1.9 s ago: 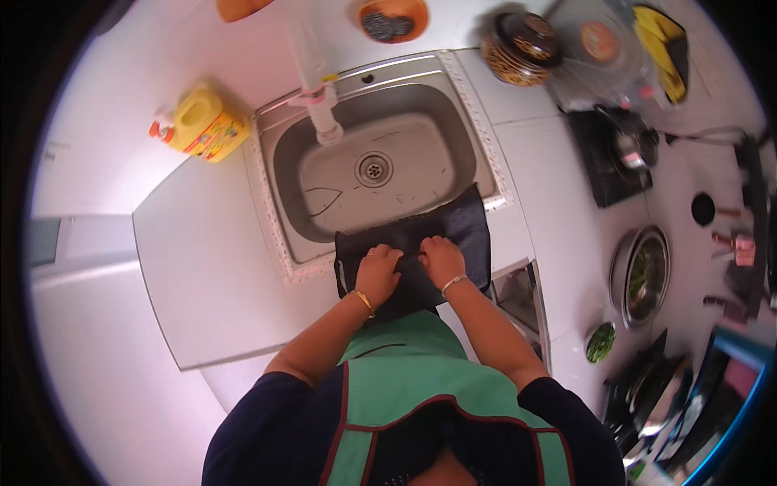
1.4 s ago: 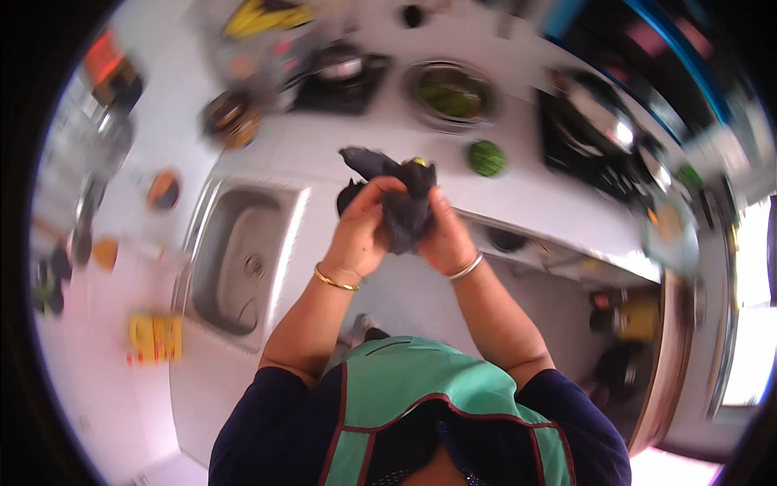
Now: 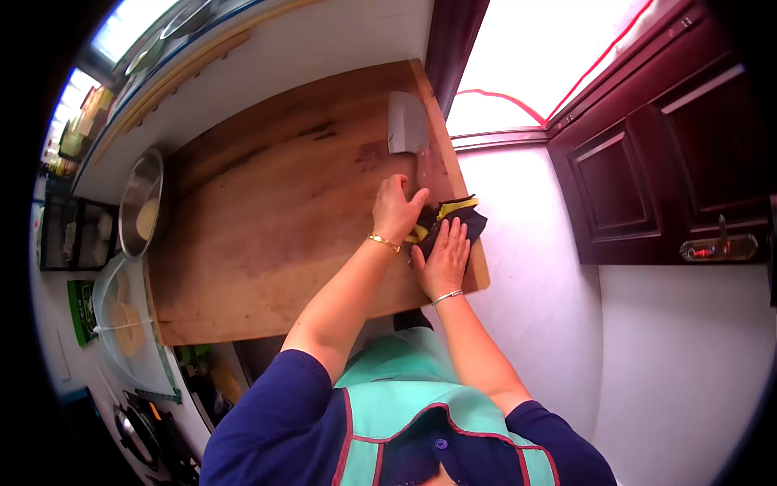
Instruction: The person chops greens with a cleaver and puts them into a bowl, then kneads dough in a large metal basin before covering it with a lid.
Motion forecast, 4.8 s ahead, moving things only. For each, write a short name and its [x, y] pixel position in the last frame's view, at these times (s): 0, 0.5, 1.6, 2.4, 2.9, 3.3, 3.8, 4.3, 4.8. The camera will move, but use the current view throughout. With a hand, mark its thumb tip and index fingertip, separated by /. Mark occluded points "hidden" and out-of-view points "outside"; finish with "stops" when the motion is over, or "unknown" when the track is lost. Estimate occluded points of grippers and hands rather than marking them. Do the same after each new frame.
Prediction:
dark gray and yellow cloth: [447, 226] [431, 113] [376, 207] [326, 238] [292, 272] [297, 262] [363, 353] [296, 408] [341, 358]
cleaver with wooden handle: [409, 134] [373, 117] [318, 198] [246, 244] [233, 310] [228, 352] [277, 376] [316, 381] [261, 419]
left hand: [422, 194]/[403, 178] [378, 179]/[374, 175] [341, 283]/[329, 269] [297, 308]/[284, 299] [287, 361]/[275, 353] [285, 395]/[273, 389] [321, 421]/[308, 412] [332, 436]/[321, 418] [298, 463]/[302, 446]
right hand: [419, 250]/[449, 221] [425, 142]/[433, 112] [387, 218]/[397, 187] [356, 217]/[334, 202] [318, 257]/[302, 238] [318, 273]/[307, 252] [378, 336]/[360, 322] [319, 382]/[297, 375] [370, 341]/[350, 326]

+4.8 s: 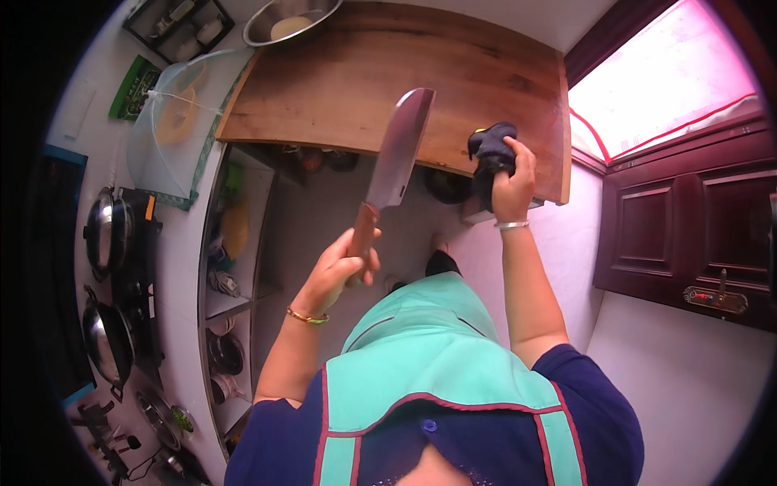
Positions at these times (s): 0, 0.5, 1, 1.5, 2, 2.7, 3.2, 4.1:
dark gray and yellow cloth: [492, 156] [449, 145] [291, 224] [186, 341] [146, 409] hidden hidden [109, 433]
cleaver with wooden handle: [396, 160] [404, 150] [258, 241] [178, 431] hidden hidden hidden [99, 433]
left hand: [367, 259]/[377, 246] [401, 231]/[402, 219] [276, 343]/[274, 329] [199, 477]/[189, 463] unknown
right hand: [502, 168]/[504, 141] [465, 160]/[458, 138] [307, 219]/[282, 202] [182, 337]/[169, 333] [143, 403]/[135, 407] unknown

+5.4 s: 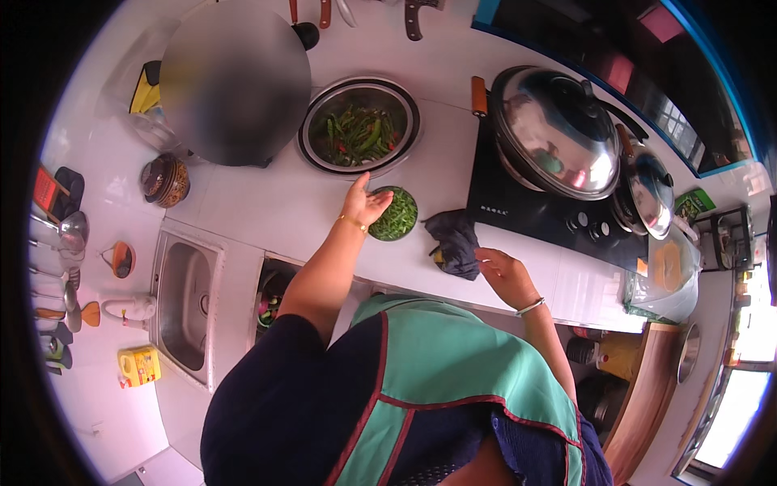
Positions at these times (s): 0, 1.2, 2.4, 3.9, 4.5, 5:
dark gray and yellow cloth: [454, 242] [454, 242] [454, 242] [454, 242] [449, 215] [466, 185]
large steel wok lid with black knob: [557, 131] [557, 131] [557, 131] [326, 119] stops
left hand: [365, 174]/[376, 188] [455, 207]/[447, 201] [446, 260]/[438, 251] [281, 255]/[287, 250] [327, 237]/[333, 230] [368, 240]/[371, 227]
right hand: [483, 268]/[478, 253] [599, 261]/[597, 262] [586, 307]/[583, 310] [330, 87]/[336, 79] [426, 213]/[435, 200] [453, 195]/[469, 183]

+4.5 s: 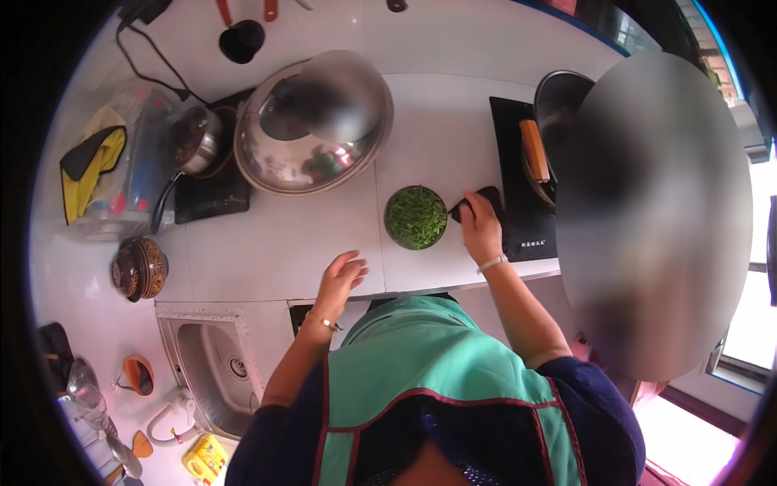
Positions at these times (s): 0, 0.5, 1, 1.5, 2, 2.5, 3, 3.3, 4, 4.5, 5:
dark gray and yellow cloth: [482, 204] [471, 157] [411, 137] [380, 261] [396, 264] stops
small bowl of chopped greens: [415, 217] [414, 216] [380, 234] [387, 217] [409, 205] [424, 211] stops
left hand: [356, 266]/[357, 254] [396, 250]/[390, 233] [364, 276]/[362, 257] [357, 240]/[360, 228] [378, 219]/[378, 211] [551, 358]/[554, 347] [649, 339]/[652, 335] [701, 344]/[693, 345] [705, 323]/[703, 316] [715, 273]/[718, 263] [718, 322]/[724, 299]
right hand: [461, 210]/[464, 192] [462, 171]/[474, 154] [389, 161]/[378, 148] [385, 282]/[373, 269] [482, 350]/[474, 337] [572, 391]/[561, 381] [651, 364]/[652, 355] [713, 338]/[717, 327] [721, 288]/[719, 283] [714, 242]/[712, 234] [683, 259]/[679, 246]

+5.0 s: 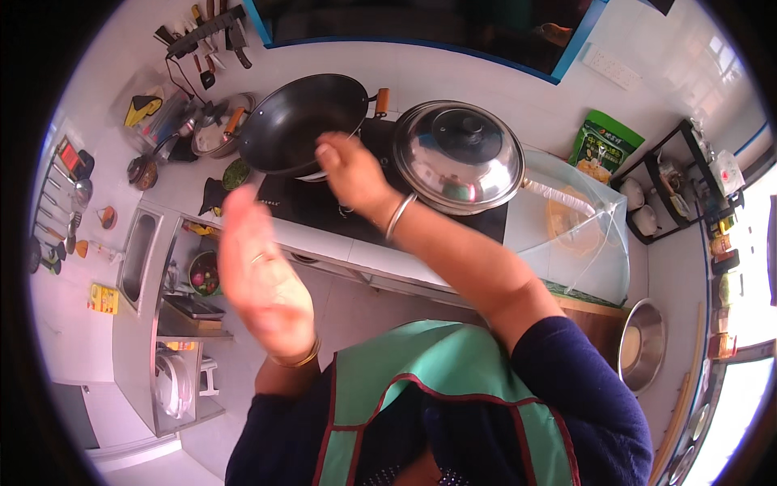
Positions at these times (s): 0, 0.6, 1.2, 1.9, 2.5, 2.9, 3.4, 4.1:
large metal basin: [641, 345] [641, 345] [642, 347] [571, 396] [548, 413] [547, 413] [542, 413] [550, 418]
lump of dough: [630, 346] [630, 346] [630, 346] [630, 346] [537, 417] [555, 413] [530, 423] [535, 422]
left hand: [283, 280]/[265, 197] [395, 227]/[401, 174] [610, 296]/[616, 295] [526, 424]/[539, 425] [547, 398]/[553, 399] [558, 387]/[572, 390] [556, 388]/[562, 391] [555, 395]/[557, 398]
right hand: [300, 179]/[296, 164] [392, 156]/[388, 140] [629, 339]/[632, 335] [544, 432]/[540, 435] [529, 414]/[554, 401] [555, 429]/[573, 413] [539, 398]/[541, 403] [548, 389]/[543, 395]

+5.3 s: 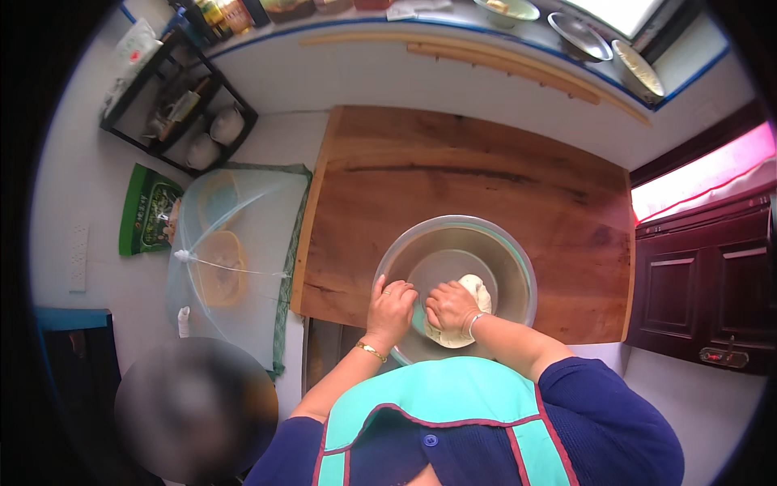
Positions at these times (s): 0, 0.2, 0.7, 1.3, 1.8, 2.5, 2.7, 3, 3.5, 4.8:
large metal basin: [455, 289] [454, 282] [446, 281] [452, 284] [444, 276] [452, 293] [454, 292] [443, 279] [438, 281] [437, 270]
lump of dough: [460, 311] [454, 303] [460, 299] [470, 293] [448, 282] [466, 326] [468, 318] [451, 286] [453, 298] [434, 273]
left hand: [410, 302]/[414, 296] [411, 304]/[416, 301] [393, 288]/[398, 284] [406, 297]/[412, 293] [394, 297]/[400, 294] [421, 322]/[419, 322] [425, 326]/[424, 325] [429, 336]/[429, 333] [421, 339]/[416, 333] [379, 274]/[367, 255]
right hand: [429, 312]/[435, 310] [416, 302]/[424, 301] [402, 304]/[415, 302] [446, 321]/[449, 315] [404, 297]/[409, 296] [441, 336]/[444, 323] [441, 330]/[440, 320] [411, 289]/[420, 289] [395, 289]/[413, 287] [406, 246]/[408, 240]

